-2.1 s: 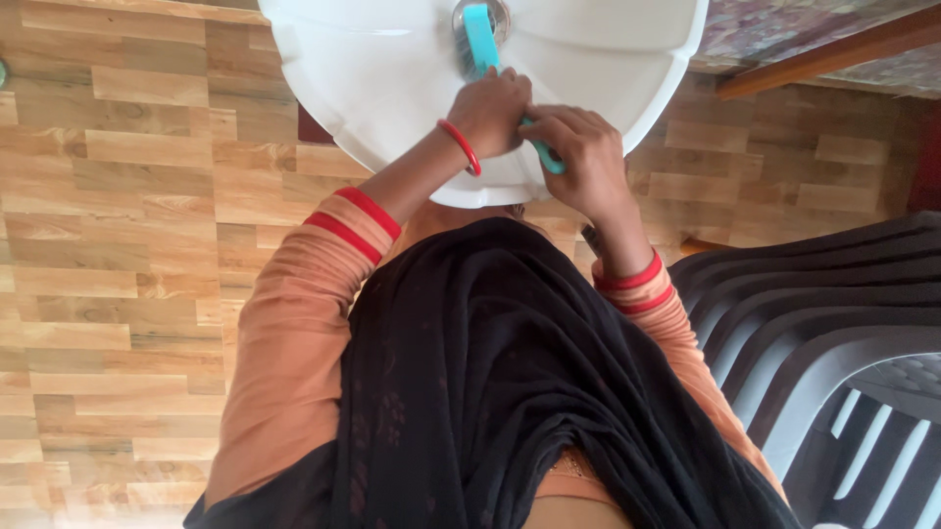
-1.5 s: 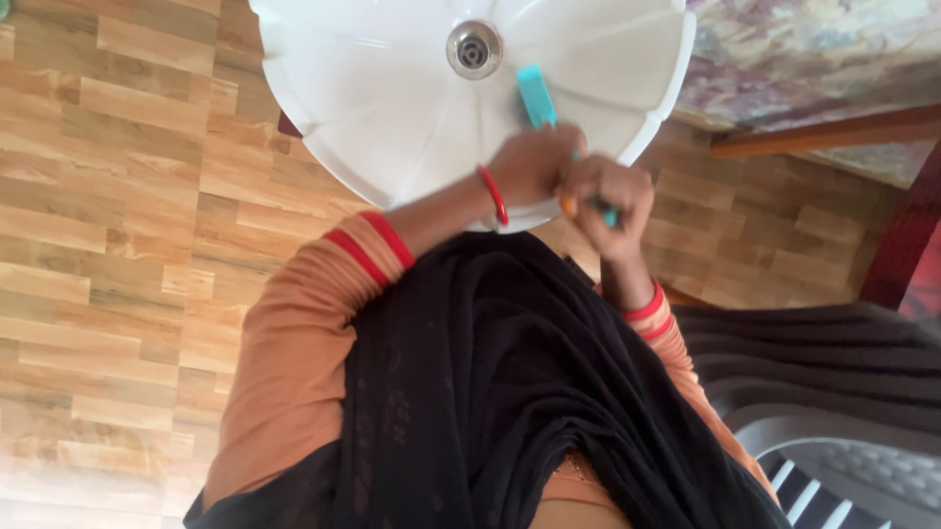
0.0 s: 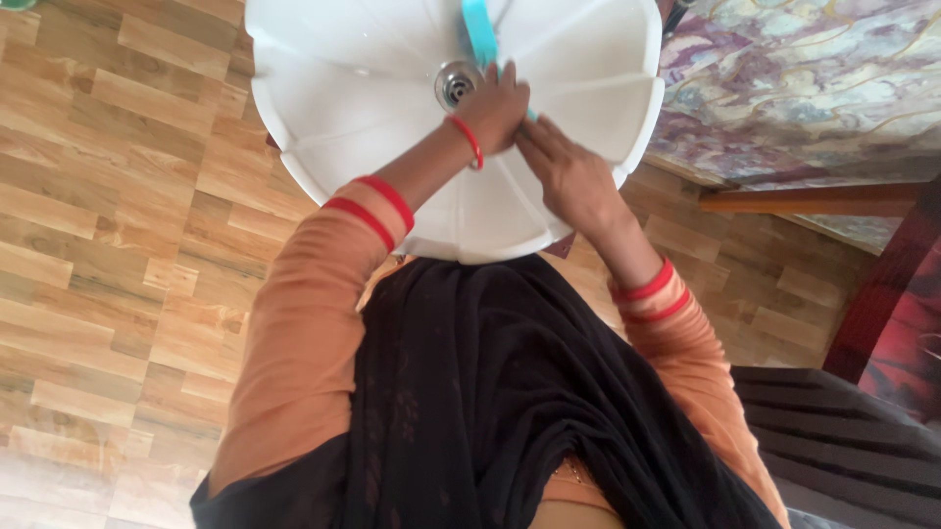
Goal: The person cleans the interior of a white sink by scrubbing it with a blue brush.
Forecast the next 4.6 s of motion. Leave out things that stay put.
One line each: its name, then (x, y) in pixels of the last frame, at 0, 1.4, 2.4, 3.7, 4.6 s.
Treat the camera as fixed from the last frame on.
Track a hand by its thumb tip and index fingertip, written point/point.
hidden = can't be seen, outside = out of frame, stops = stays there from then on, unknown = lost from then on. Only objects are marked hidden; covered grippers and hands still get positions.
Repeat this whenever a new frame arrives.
blue scrub brush: (482, 38) (471, 56) (474, 72) (447, 74) (430, 114)
left hand: (511, 122)/(515, 91) (491, 143)/(490, 123) (499, 161)/(493, 161) (489, 146)/(486, 128) (485, 176)/(483, 170)
right hand: (551, 166)/(520, 135) (530, 187)/(505, 177) (540, 215)/(517, 205) (528, 175)/(512, 180) (523, 211)/(515, 212)

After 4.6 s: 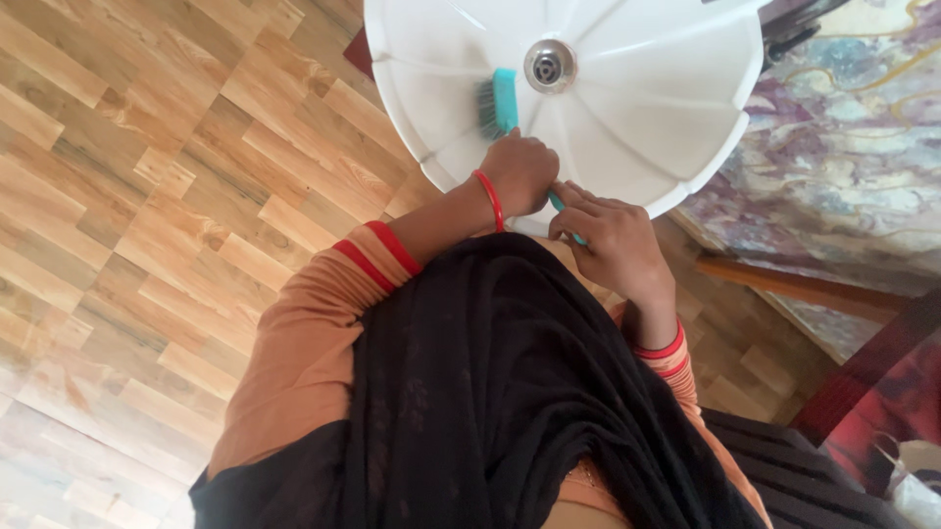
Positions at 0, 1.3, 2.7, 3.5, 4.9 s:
blue scrub brush: (506, 106) (558, 81) (577, 132) (595, 85) (617, 35)
left hand: (537, 182)/(536, 176) (566, 171)/(565, 158) (580, 206)/(580, 183) (575, 166)/(580, 156) (572, 115)/(583, 107)
right hand: (573, 232)/(566, 231) (598, 220)/(584, 220) (591, 239)/(582, 239) (559, 207)/(558, 205) (556, 169)/(563, 167)

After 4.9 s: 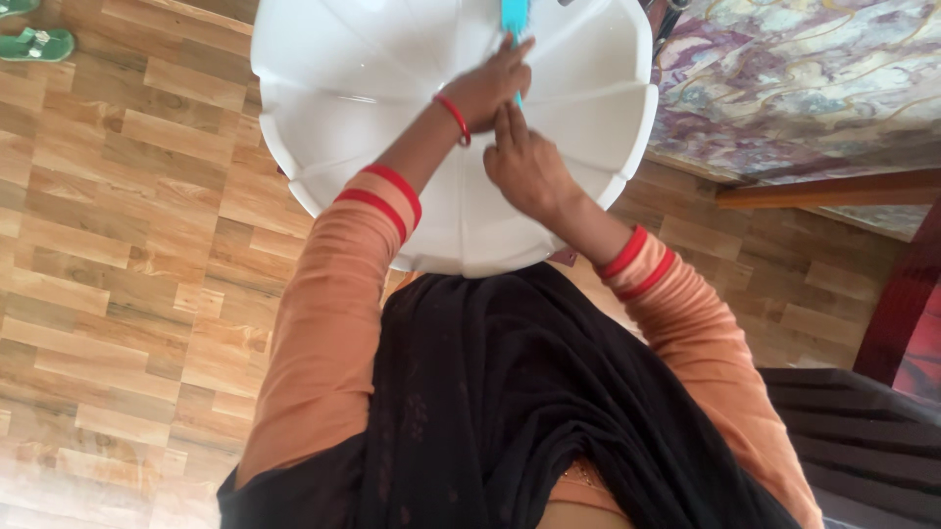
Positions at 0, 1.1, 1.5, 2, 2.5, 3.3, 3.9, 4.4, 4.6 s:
blue scrub brush: (515, 18) (480, 19) (465, 83) (458, 114) (449, 112) (431, 47) (430, 53) (456, 75) (468, 150)
left hand: (506, 103)/(513, 93) (497, 104)/(498, 87) (486, 159)/(486, 145) (486, 191)/(483, 185) (488, 190)/(483, 185) (472, 134)/(466, 116) (468, 135)/(462, 118) (485, 152)/(479, 145) (499, 215)/(498, 209)
right hand: (507, 156)/(512, 150) (515, 152)/(506, 154) (510, 200)/(501, 207) (508, 251)/(508, 246) (519, 238)/(520, 239) (511, 180)/(504, 180) (508, 185)/(496, 182) (514, 206)/(506, 206) (529, 260)/(522, 261)

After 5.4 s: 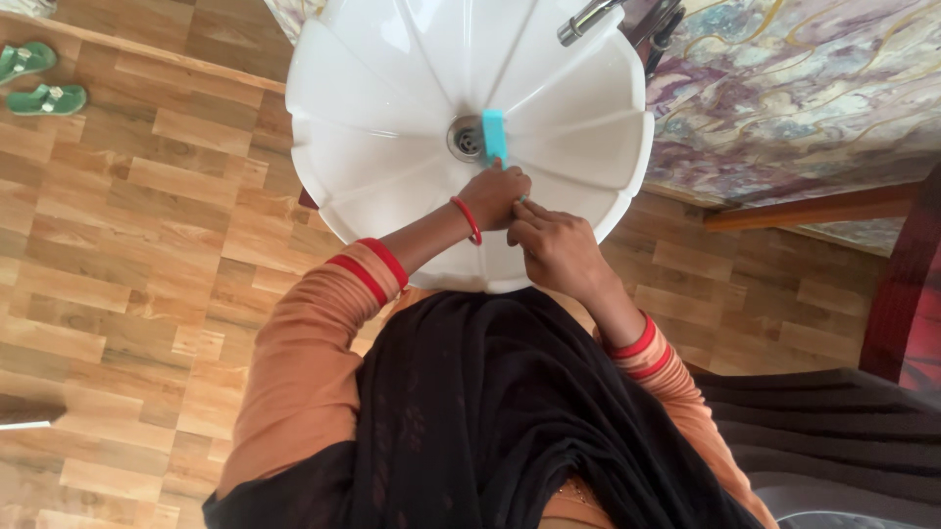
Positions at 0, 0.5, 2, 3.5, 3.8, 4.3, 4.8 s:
blue scrub brush: (496, 141) (525, 113) (513, 143) (467, 77) (464, 118) (455, 138) (456, 112)
left hand: (526, 210)/(517, 202) (540, 185)/(539, 175) (543, 213)/(537, 212) (502, 163)/(493, 157) (496, 191)/(494, 180) (494, 208)/(487, 193) (484, 188)/(483, 180)
right hand: (530, 238)/(520, 239) (540, 218)/(526, 211) (565, 243)/(554, 243) (538, 194)/(515, 170) (536, 209)/(514, 187) (538, 218)/(512, 204) (538, 219)/(516, 215)

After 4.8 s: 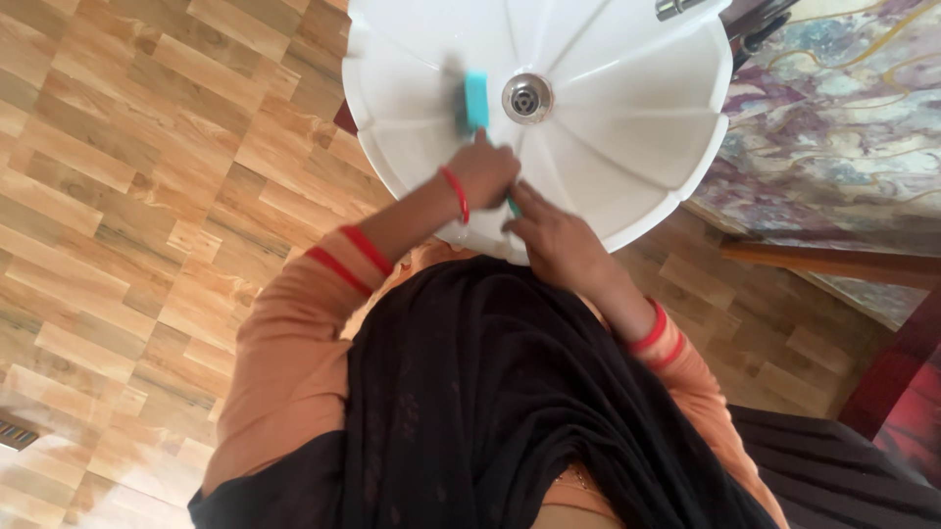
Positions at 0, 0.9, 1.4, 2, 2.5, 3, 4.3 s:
blue scrub brush: (478, 107) (506, 50) (497, 82) (497, 100) (502, 142) (493, 135) (512, 87)
left hand: (494, 188)/(495, 180) (510, 133)/(518, 129) (516, 163)/(513, 159) (538, 177)/(537, 174) (544, 211)/(546, 208) (529, 198)/(530, 187) (524, 160)/(522, 160)
right hand: (537, 241)/(514, 233) (533, 188)/(514, 186) (552, 224)/(528, 218) (580, 230)/(561, 228) (585, 254)/(573, 255) (561, 234)/(548, 231) (536, 203)/(531, 198)

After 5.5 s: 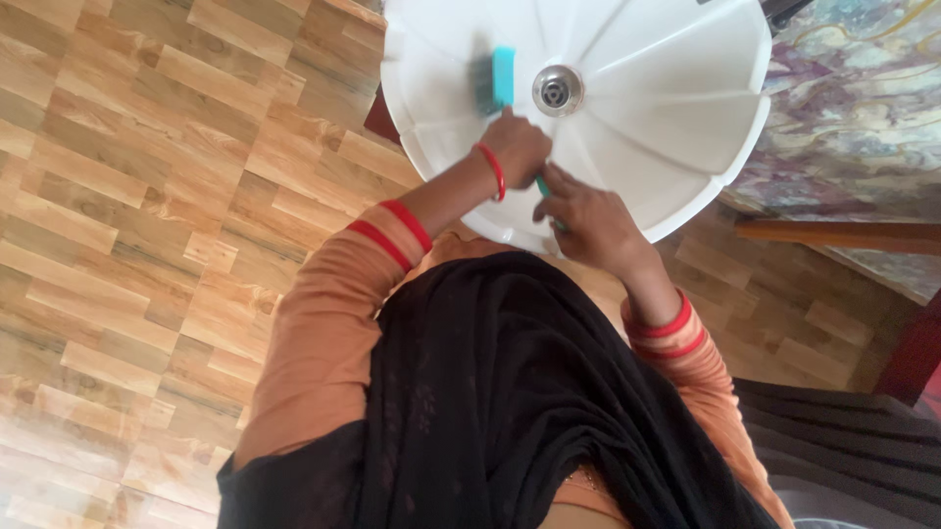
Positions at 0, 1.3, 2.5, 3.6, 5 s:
blue scrub brush: (503, 82) (526, 77) (517, 25) (559, 10) (591, 132)
left hand: (527, 165)/(525, 162) (534, 161)/(532, 158) (525, 115)/(527, 94) (550, 93)/(553, 74) (609, 216)/(608, 186)
right hand: (558, 219)/(544, 220) (554, 231)/(546, 223) (531, 185)/(536, 179) (548, 157)/(553, 153) (619, 233)/(616, 228)

